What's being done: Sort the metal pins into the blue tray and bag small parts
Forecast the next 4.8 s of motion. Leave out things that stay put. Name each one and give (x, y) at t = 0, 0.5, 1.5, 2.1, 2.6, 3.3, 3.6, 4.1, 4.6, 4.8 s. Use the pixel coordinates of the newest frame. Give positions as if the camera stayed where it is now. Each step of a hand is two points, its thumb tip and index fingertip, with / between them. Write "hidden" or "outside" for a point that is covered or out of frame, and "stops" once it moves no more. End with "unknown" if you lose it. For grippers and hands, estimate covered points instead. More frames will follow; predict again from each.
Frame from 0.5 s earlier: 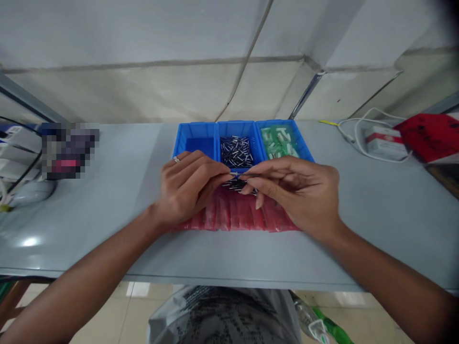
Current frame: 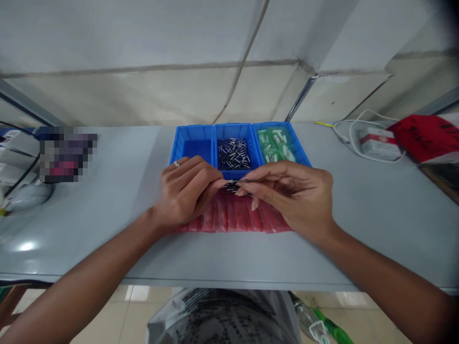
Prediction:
small metal pin: (233, 182) (235, 181) (237, 153) hidden hidden hidden hidden hidden hidden hidden
left hand: (224, 181)/(220, 184) (229, 184)/(224, 183) (218, 177)/(221, 177) (221, 179)/(221, 180) (221, 180)/(221, 181) (228, 186)/(228, 177) (227, 181)/(225, 179) (233, 191)/(229, 183) stops
right hand: (248, 187)/(249, 178) (248, 187)/(251, 177) (266, 163)/(264, 152) (245, 193)/(226, 194) (242, 196)/(230, 196) (254, 180)/(248, 174) (253, 178)/(251, 172) (249, 184)/(250, 176) stops

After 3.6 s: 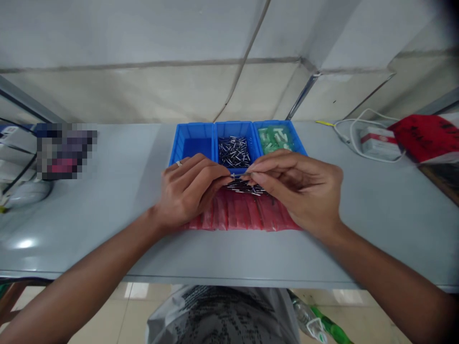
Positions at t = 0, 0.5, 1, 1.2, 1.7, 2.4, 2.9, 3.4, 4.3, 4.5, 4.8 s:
left hand: (227, 179)/(226, 177) (234, 189)/(229, 182) (231, 189)/(227, 181) (232, 187)/(228, 181) (225, 183)/(224, 181) (216, 176)/(214, 185) (218, 177)/(212, 189) (226, 183)/(231, 181) (237, 192)/(233, 180) (230, 191)/(235, 182) (231, 187)/(226, 185)
right hand: (255, 176)/(252, 170) (251, 182)/(251, 174) (252, 181)/(254, 172) (251, 180)/(254, 172) (251, 181)/(254, 173) (244, 190)/(229, 183) (244, 190)/(227, 190) (250, 181)/(244, 173) (250, 175)/(242, 172) (242, 185)/(240, 174) (247, 187)/(248, 181)

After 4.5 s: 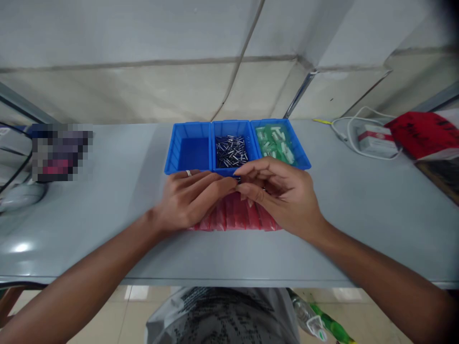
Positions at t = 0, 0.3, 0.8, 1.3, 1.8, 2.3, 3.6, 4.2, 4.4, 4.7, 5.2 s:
left hand: (228, 191)/(233, 182) (228, 187)/(223, 185) (227, 187)/(223, 183) (222, 186)/(221, 185) (210, 170)/(211, 169) (204, 163)/(216, 158) (219, 177)/(229, 166) (224, 180)/(229, 165) (228, 184)/(231, 179) (222, 181)/(225, 182) (223, 180)/(221, 184)
right hand: (240, 185)/(237, 174) (244, 187)/(246, 181) (249, 185)/(250, 177) (247, 187)/(251, 178) (266, 160)/(264, 138) (238, 194)/(225, 189) (238, 191)/(223, 186) (245, 176)/(242, 169) (242, 179)/(243, 175) (246, 183)/(247, 174) (245, 186)/(248, 178)

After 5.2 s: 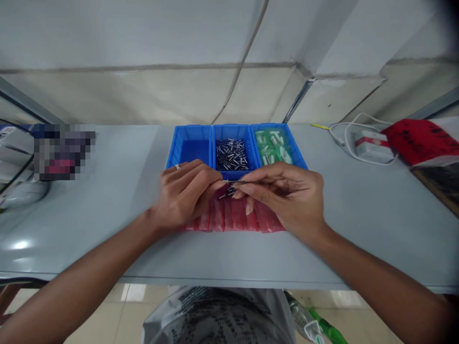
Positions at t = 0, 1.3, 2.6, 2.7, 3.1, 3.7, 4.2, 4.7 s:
left hand: (222, 181)/(220, 185) (209, 174)/(209, 183) (225, 184)/(223, 181) (225, 185)/(223, 182) (224, 184)/(222, 182) (225, 185)/(220, 180) (199, 176)/(204, 185) (208, 176)/(205, 189)
right hand: (243, 188)/(246, 180) (258, 163)/(253, 146) (244, 184)/(242, 177) (244, 185)/(243, 178) (247, 185)/(247, 176) (248, 184)/(250, 174) (256, 168)/(254, 156) (236, 197)/(224, 194)

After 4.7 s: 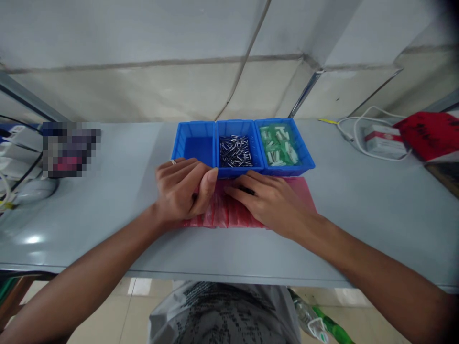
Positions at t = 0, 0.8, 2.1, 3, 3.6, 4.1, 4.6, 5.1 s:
left hand: (212, 173)/(209, 186) (236, 195)/(236, 182) (228, 183)/(224, 182) (218, 180)/(206, 197) (231, 184)/(233, 170) (227, 179)/(223, 179) (229, 182)/(222, 182) (224, 179)/(221, 177)
right hand: (241, 194)/(228, 191) (242, 194)/(246, 152) (253, 184)/(255, 174) (244, 189)/(227, 188) (245, 182)/(237, 178) (252, 181)/(255, 174) (253, 180)/(257, 173) (253, 178)/(259, 171)

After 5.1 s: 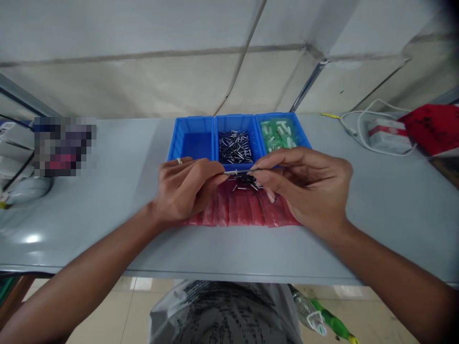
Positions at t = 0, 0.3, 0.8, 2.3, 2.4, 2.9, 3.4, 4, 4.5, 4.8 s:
small metal pin: hidden hidden hidden hidden (234, 178) (245, 174) (239, 177) (238, 172) (239, 171) (237, 175)
left hand: (224, 176)/(220, 174) (226, 180)/(219, 178) (229, 181)/(221, 185) (222, 170)/(226, 164) (223, 170)/(227, 163) (233, 181)/(235, 169) (229, 180)/(232, 180) (226, 175)/(225, 171) (227, 175)/(228, 169) (227, 177)/(225, 174)
right hand: (254, 175)/(261, 166) (254, 176)/(259, 169) (253, 180)/(257, 172) (244, 183)/(233, 182) (246, 179)/(236, 178) (252, 173)/(248, 141) (241, 185)/(240, 163) (254, 175)/(258, 168) (255, 174)/(260, 166) (254, 177)/(256, 169)

